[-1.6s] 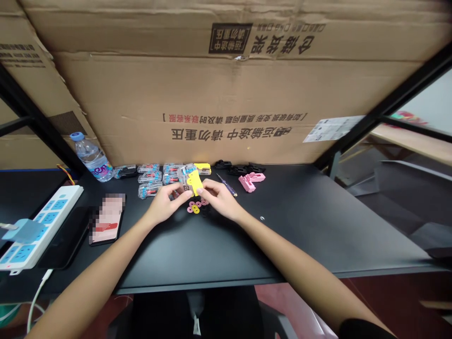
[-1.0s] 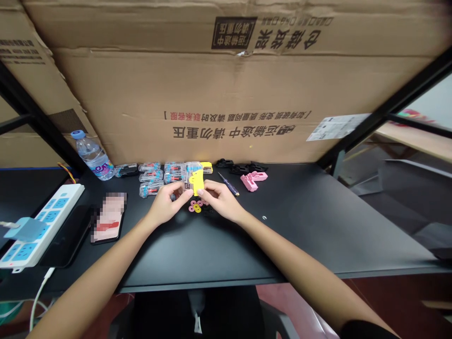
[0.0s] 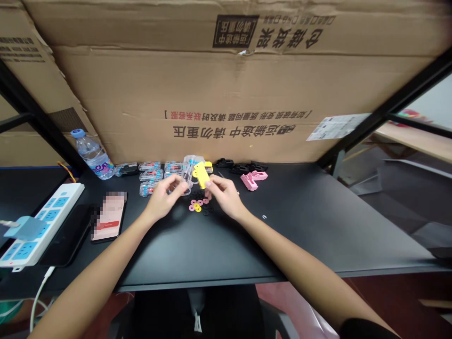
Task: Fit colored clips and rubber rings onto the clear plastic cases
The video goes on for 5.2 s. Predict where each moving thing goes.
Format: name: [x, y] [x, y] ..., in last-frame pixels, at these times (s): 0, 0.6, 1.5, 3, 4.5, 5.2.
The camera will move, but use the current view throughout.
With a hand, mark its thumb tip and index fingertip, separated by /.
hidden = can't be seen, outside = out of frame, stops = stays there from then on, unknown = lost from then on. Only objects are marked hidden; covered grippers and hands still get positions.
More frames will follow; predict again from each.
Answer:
clear case with yellow clip: [196, 173] [198, 170] [201, 162] stops
left hand: [188, 183]/[183, 189] [183, 178]/[180, 187] [195, 191]/[192, 197] [175, 184]/[177, 185] [181, 195]/[183, 188] [180, 191]/[183, 188]
right hand: [205, 180]/[207, 190] [211, 174]/[212, 185] [207, 174]/[208, 177] [216, 174]/[212, 172] [204, 202]/[205, 200] [245, 178]/[250, 182]

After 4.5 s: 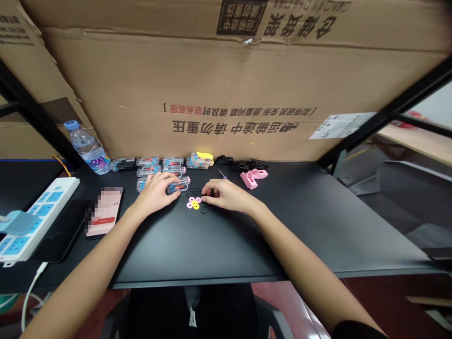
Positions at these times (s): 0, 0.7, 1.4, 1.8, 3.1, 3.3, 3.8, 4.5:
pink plastic clip: [249, 181] [247, 180] [185, 184] [184, 182] [189, 186] [189, 186] [190, 188] [203, 173]
pink ring: [204, 198] [204, 198] [204, 198] [207, 197] [196, 189] [196, 188] hidden hidden
left hand: [178, 191]/[180, 185] [177, 188]/[180, 185] [191, 190]/[190, 184] [190, 188]/[188, 182] [194, 192]/[191, 174] [192, 194]/[190, 173] [191, 195]/[191, 174] [187, 186]/[187, 169]
right hand: [202, 199]/[202, 198] [244, 176]/[249, 180] [203, 191]/[202, 193] [206, 200]/[203, 200] [194, 187]/[198, 187] [194, 186]/[200, 187] [193, 187]/[198, 187] [208, 174]/[209, 177]

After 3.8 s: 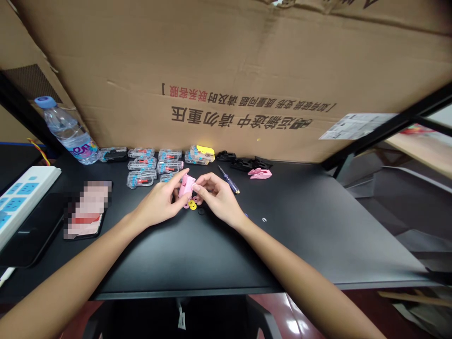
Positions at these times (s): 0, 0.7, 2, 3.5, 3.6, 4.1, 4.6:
clear case with yellow clip: [201, 153] [201, 153] [197, 152] [187, 181] [188, 181] [189, 183] [172, 160]
pink plastic clip: [187, 186] [205, 170] [210, 174] stops
left hand: [188, 194]/[189, 170] [184, 184]/[185, 164] [176, 182]/[182, 180] [191, 189]/[188, 183] [192, 191]/[190, 182] [191, 195]/[193, 185] [175, 166]/[169, 158]
right hand: [191, 186]/[197, 186] [209, 172]/[210, 175] [209, 153]/[204, 149] [195, 188]/[192, 188] [195, 186]/[193, 186] [195, 187]/[191, 174] [193, 195]/[192, 192]

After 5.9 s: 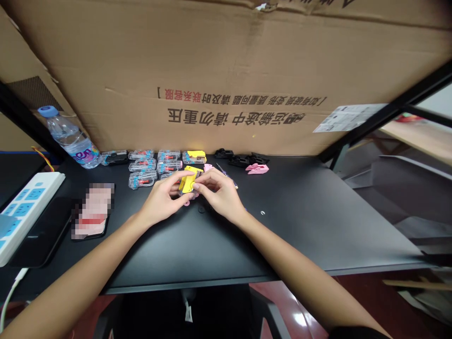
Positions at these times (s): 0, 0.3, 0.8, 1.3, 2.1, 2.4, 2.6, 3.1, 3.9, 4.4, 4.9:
clear case with yellow clip: [190, 180] [191, 179] [201, 161] [192, 154] [182, 158] [188, 160] [192, 173] [197, 169] [199, 165] [199, 167] [193, 168]
left hand: [195, 195]/[195, 176] [194, 195]/[190, 166] [176, 174]/[177, 167] [179, 184]/[184, 187] [180, 187]/[185, 190] [177, 187]/[183, 191] [177, 186]/[182, 190] [174, 185]/[176, 172] [176, 189]/[181, 178] stops
right hand: [193, 184]/[196, 185] [192, 183]/[205, 169] [210, 161]/[209, 158] [200, 152]/[203, 151] [186, 167]/[185, 150] [192, 165]/[191, 154] [198, 179]/[195, 167] [201, 179]/[200, 167] [205, 182]/[198, 170] [211, 169]/[203, 161] [199, 169]/[192, 161]

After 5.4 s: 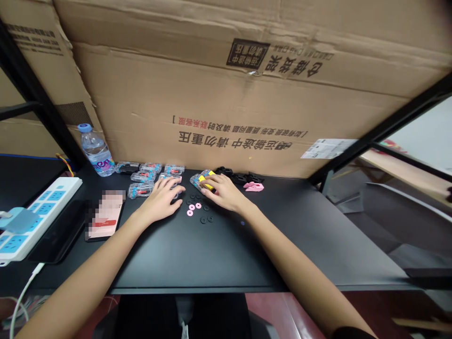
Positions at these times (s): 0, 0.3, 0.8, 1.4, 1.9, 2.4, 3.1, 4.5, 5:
pink plastic clip: hidden hidden [221, 193] [218, 193] [191, 194] [185, 189] [190, 195] [192, 201] [207, 185]
left hand: [180, 199]/[185, 192] [181, 200]/[186, 193] [173, 189]/[179, 184] [179, 190]/[183, 189] [195, 195]/[193, 184] [191, 185]/[192, 181] [197, 190]/[196, 199] [193, 196]/[200, 192] [174, 191]/[175, 185]
right hand: [203, 190]/[199, 185] [199, 187]/[199, 177] [233, 183]/[224, 180] [222, 195]/[212, 188] [197, 202]/[189, 186] [197, 208]/[194, 209] [201, 204]/[196, 202] [198, 205]/[195, 201] [211, 189]/[211, 189]

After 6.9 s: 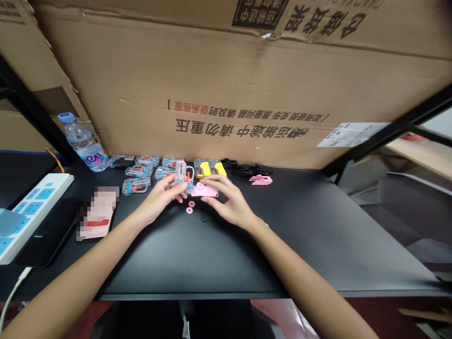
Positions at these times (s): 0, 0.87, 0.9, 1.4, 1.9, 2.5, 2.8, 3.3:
clear plastic case: [184, 176] [187, 178] [187, 178] [187, 179] [189, 179] [193, 199] [193, 203] [193, 190]
left hand: [192, 185]/[187, 183] [196, 192]/[194, 186] [196, 192]/[194, 186] [196, 193]/[194, 187] [197, 195]/[192, 192] [187, 193]/[195, 188] [186, 196]/[195, 188] [193, 197]/[193, 184]

